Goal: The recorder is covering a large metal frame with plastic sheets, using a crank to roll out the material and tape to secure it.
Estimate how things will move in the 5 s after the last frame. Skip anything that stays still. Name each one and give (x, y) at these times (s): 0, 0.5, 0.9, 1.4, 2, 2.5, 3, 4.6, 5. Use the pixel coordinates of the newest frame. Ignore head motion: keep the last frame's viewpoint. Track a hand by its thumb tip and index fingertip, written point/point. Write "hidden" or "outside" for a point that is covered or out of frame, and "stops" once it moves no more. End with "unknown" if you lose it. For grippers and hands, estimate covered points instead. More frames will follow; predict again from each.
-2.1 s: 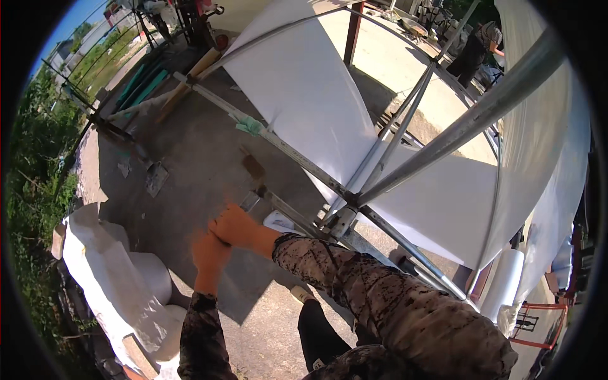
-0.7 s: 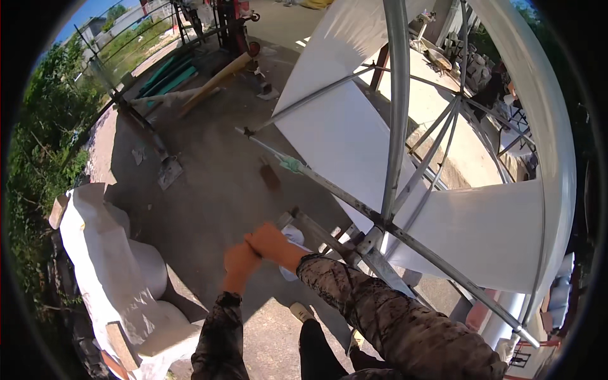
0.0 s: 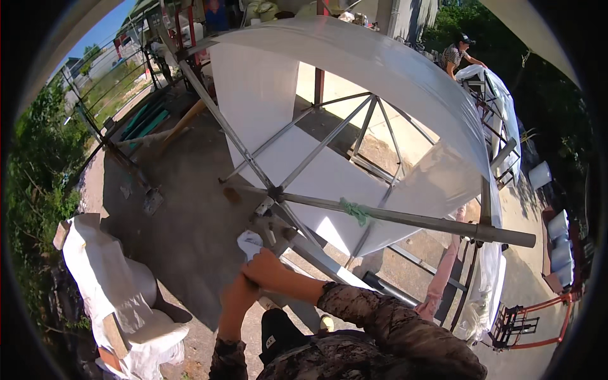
metal reel frame wrapped in white plastic: (328, 147) (321, 147) (341, 149) (329, 141) (331, 155) (325, 143) (308, 136) (317, 141) (336, 145)
metal crank handle: (275, 249) (214, 201) (281, 259) (262, 232) (235, 227) (296, 269) (219, 190) (224, 208) (273, 254)
left hand: (256, 282)/(249, 276) (194, 225)/(188, 222) (267, 282)/(263, 281) (235, 268)/(227, 261) (221, 250)/(216, 249) (280, 299)/(273, 298) (192, 227)/(187, 224) (207, 234)/(202, 236) (262, 276)/(258, 275)
right hand: (255, 277)/(251, 271) (189, 219)/(189, 216) (258, 274)/(256, 271) (233, 261)/(231, 256) (210, 237)/(210, 235) (274, 294)/(275, 293) (190, 216)/(187, 212) (203, 229)/(201, 225) (255, 268)/(254, 266)

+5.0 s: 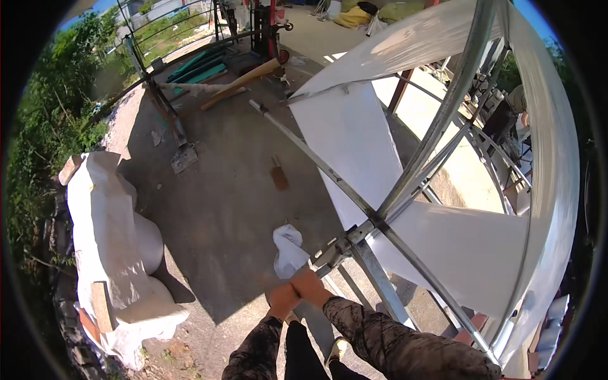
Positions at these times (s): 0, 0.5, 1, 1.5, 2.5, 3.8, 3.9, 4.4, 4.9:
metal reel frame wrapped in white plastic: (432, 171) (453, 175) (427, 169) (435, 171) (417, 164) (440, 167) (425, 167) (426, 175) (453, 175)
metal crank handle: (321, 271) (343, 274) (274, 192) (331, 282) (266, 196) (276, 186) (268, 186) (320, 273) (361, 287)
left hand: (300, 292)/(294, 289) (313, 320)/(304, 313) (239, 222)/(231, 208) (300, 303)/(292, 297) (235, 221)/(228, 208) (232, 218)/(224, 215) (227, 217)/(220, 214) (295, 292)/(289, 287) (317, 325)/(306, 317)
right hand: (295, 283)/(294, 279) (316, 310)/(314, 305) (236, 210)/(237, 207) (293, 290)/(292, 288) (235, 211)/(236, 210) (230, 209)/(230, 204) (226, 205)/(226, 201) (290, 285)/(290, 284) (319, 315)/(317, 310)

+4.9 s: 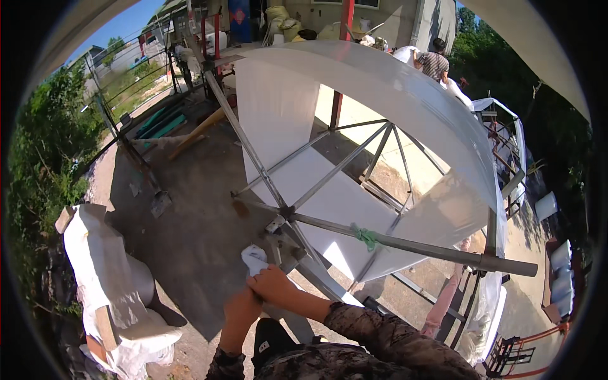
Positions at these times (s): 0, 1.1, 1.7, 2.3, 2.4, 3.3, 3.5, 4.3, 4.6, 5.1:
metal reel frame wrapped in white plastic: (342, 166) (356, 166) (348, 162) (347, 177) (348, 177) (341, 162) (332, 158) (336, 166) (345, 168) (327, 158)
metal crank handle: (288, 264) (291, 283) (252, 234) (242, 243) (252, 256) (245, 220) (229, 206) (289, 288) (284, 271) (240, 201)
left hand: (259, 296)/(252, 292) (271, 298)/(264, 293) (222, 262)/(215, 256) (222, 256)/(216, 248) (236, 270)/(231, 266) (211, 248)/(207, 248) (197, 227)/(193, 226) (272, 309)/(266, 306) (263, 300)/(257, 296) (200, 226)/(196, 225)
right hand: (259, 288)/(256, 283) (262, 289)/(262, 288) (220, 253)/(219, 248) (217, 247)/(216, 243) (229, 261)/(228, 259) (212, 239)/(209, 234) (193, 217)/(192, 214) (264, 299)/(263, 296) (260, 294)/(259, 290) (199, 219)/(197, 214)

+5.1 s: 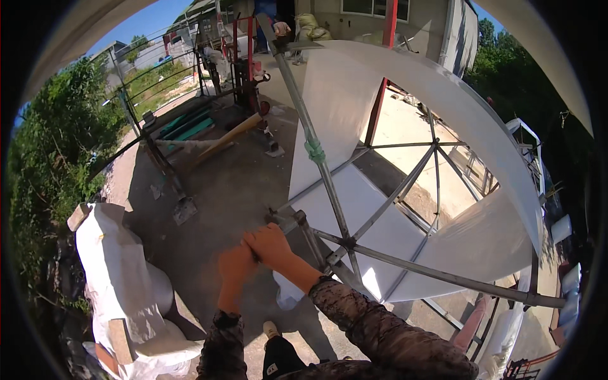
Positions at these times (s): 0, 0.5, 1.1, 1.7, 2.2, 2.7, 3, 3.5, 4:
metal reel frame wrapped in white plastic: (397, 190) (391, 203) (387, 198) (417, 193) (364, 178) (311, 167) (330, 151) (359, 148) (366, 150)
metal crank handle: (289, 224) (295, 270) (330, 326) (334, 297) (304, 285) stops
left hand: (250, 254)/(244, 252) (271, 287)/(267, 284) (315, 352)/(308, 350) (316, 341)/(311, 329) (241, 294)/(251, 286) (171, 249)/(178, 250) (153, 224)/(157, 226) (157, 159)/(158, 162) (258, 86)/(263, 87)
right hand: (251, 247)/(249, 242) (267, 281)/(266, 278) (312, 338)/(314, 338) (316, 329)/(313, 321) (431, 9)/outside (261, 88)/(271, 84) (260, 144)/(267, 141) (261, 189)/(263, 190) (247, 188)/(247, 189)

